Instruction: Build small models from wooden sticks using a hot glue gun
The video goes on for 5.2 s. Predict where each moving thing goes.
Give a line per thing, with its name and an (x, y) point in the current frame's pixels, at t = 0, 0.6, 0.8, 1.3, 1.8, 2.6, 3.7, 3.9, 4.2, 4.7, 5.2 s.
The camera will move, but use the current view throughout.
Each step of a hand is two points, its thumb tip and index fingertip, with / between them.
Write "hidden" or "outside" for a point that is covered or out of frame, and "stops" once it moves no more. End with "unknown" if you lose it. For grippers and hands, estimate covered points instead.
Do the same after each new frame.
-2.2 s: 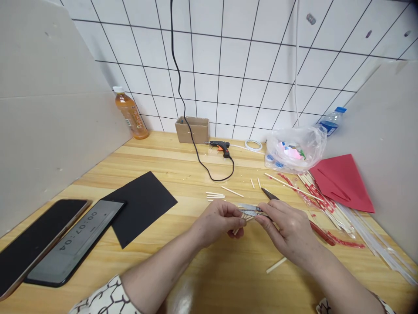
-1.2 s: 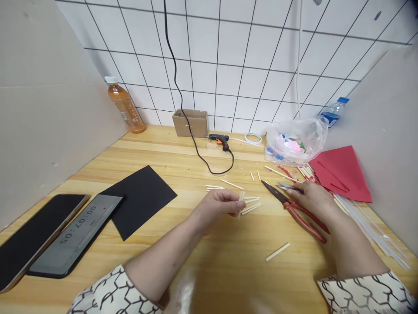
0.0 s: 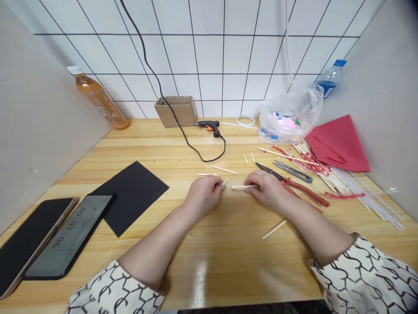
pair of wooden sticks: (225, 182) (226, 184) (236, 188) (241, 194) (238, 202) (247, 213) (259, 187) (254, 187) (246, 188) (241, 192) (231, 207)
bunch of short wooden sticks: (206, 174) (206, 174) (206, 174) (206, 174) (206, 174) (212, 178) (223, 185) stops
left hand: (224, 186)/(221, 193) (226, 188)/(230, 193) (240, 193)/(243, 196) (239, 199)/(245, 202) (235, 205)/(239, 212) (209, 181)/(212, 178) (221, 186)/(223, 188) (221, 188)/(222, 188) (244, 192)/(244, 191) (241, 195)/(238, 202) (222, 205)/(227, 211)
right hand: (248, 188)/(245, 189) (251, 187)/(249, 183) (242, 189)/(243, 187) (241, 194)/(245, 200) (239, 202)/(239, 208) (247, 201)/(252, 207) (262, 177)/(266, 182) (258, 178)/(261, 184) (251, 181)/(254, 188) (250, 189)/(243, 185) (241, 205)/(240, 207)

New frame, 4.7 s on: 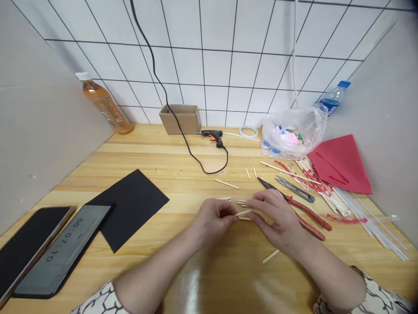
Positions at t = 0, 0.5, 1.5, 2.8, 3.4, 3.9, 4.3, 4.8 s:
pair of wooden sticks: (243, 214) (231, 227) stops
bunch of longer wooden sticks: (242, 203) (242, 203) (252, 206) (253, 213) stops
single thin wooden stick: (227, 183) (227, 183) (227, 183) (233, 189) (224, 193) (223, 192) (222, 191) (219, 190)
left hand: (242, 217)/(239, 223) (222, 224)/(227, 230) (224, 223)/(225, 225) (221, 189)/(222, 197) (224, 194)/(226, 196) (219, 192)/(222, 197) (218, 192)/(221, 197) (216, 191)/(218, 195)
right hand: (252, 212)/(245, 206) (241, 226)/(241, 227) (257, 210)/(258, 209) (243, 179)/(248, 192) (233, 190)/(239, 199) (250, 178)/(257, 188) (309, 177)/(311, 182) (339, 179)/(333, 177)

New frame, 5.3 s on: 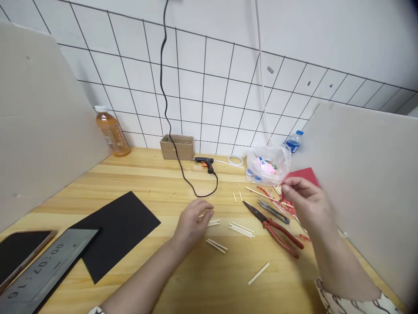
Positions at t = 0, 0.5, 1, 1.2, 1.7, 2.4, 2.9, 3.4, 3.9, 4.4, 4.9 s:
metal thread snips: (274, 212) (274, 212) (274, 212) (274, 212) (274, 212) (274, 212) (274, 212) (274, 212) (271, 209) (270, 207) (240, 212)
red paper strip: (283, 190) (222, 227) (229, 216) (236, 214) (236, 218) (220, 209) (221, 206) (218, 207) (217, 206) (211, 206) (208, 204)
single thin wooden stick: (203, 215) (192, 218) hidden hidden hidden hidden hidden hidden hidden hidden hidden
left hand: (212, 211)/(214, 212) (237, 242)/(232, 227) (232, 218)/(230, 223) (235, 217)/(232, 219) (232, 206)/(233, 210) (233, 215)/(230, 216) (231, 216)/(228, 218) (230, 216)/(228, 218) (226, 213)/(224, 215) (224, 211)/(222, 213) (222, 209)/(221, 212)
right hand: (283, 187)/(283, 186) (234, 216)/(235, 215) (241, 202)/(236, 207) (248, 199)/(240, 201) (242, 216)/(242, 221) (230, 215)/(230, 219) (229, 216)/(229, 223) (230, 215)/(228, 220) (274, 216)/(275, 215) (276, 214)/(276, 216) (244, 218)/(238, 216)

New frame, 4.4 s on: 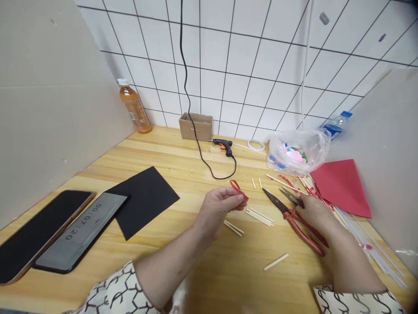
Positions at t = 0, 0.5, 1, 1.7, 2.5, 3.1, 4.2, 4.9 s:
metal thread snips: (293, 199) (262, 199) (259, 205) (259, 207) (258, 208) (258, 208) (260, 208) (262, 206)
right hand: (300, 207)/(299, 208) (268, 207)/(258, 204) (259, 214)/(251, 207) (258, 216)/(251, 211) (259, 217)/(251, 210) (258, 216)/(251, 210) (261, 215)/(253, 212) (260, 214)/(253, 207)

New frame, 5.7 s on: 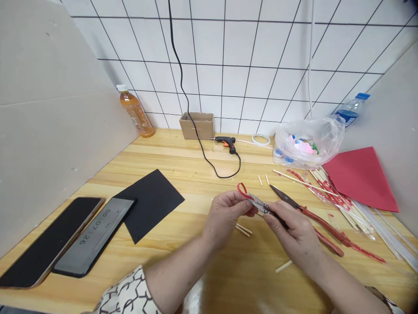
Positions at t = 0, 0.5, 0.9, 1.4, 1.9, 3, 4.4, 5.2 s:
metal thread snips: (265, 209) (272, 203) (309, 194) (308, 200) (361, 230) (361, 230) (299, 187) (273, 215)
red paper strip: (244, 191) (244, 191) (245, 190) (255, 201) (270, 213) (271, 203) (255, 189) (255, 188)
left hand: (256, 201)/(257, 202) (255, 200)/(254, 203) (255, 198)/(255, 207) (264, 211)/(261, 220) (281, 240)/(271, 240) (270, 217)/(265, 220) (252, 196)/(247, 191) (251, 196)/(245, 192)
right hand: (267, 216)/(260, 216) (273, 208)/(265, 203) (305, 195)/(305, 194) (289, 192)/(285, 184) (274, 197)/(264, 194) (282, 196)/(276, 191) (306, 189)/(299, 185) (273, 212)/(261, 219)

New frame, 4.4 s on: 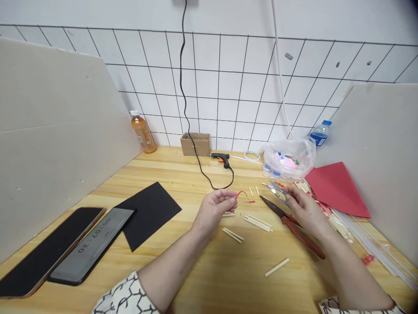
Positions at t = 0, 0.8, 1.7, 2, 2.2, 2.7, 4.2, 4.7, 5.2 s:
metal thread snips: (279, 193) (254, 212) (251, 213) (251, 213) (251, 214) (251, 215) (257, 211) (252, 212) (251, 215)
red paper strip: (242, 194) (243, 193) (246, 199) (246, 199) (246, 200) (245, 200) (245, 187) (236, 186) (242, 197)
left hand: (240, 199)/(236, 196) (239, 199)/(235, 197) (244, 206)/(241, 197) (243, 206)/(241, 197) (243, 206)/(241, 197) (244, 207)/(241, 197) (246, 205)/(240, 210) (241, 202)/(234, 194) (245, 210)/(239, 191)
right hand: (286, 195)/(282, 192) (257, 212)/(250, 222) (257, 215)/(250, 228) (256, 214)/(250, 228) (256, 216)/(250, 228) (255, 217)/(252, 231) (259, 210)/(250, 219) (255, 214)/(251, 223) (254, 218)/(248, 226)

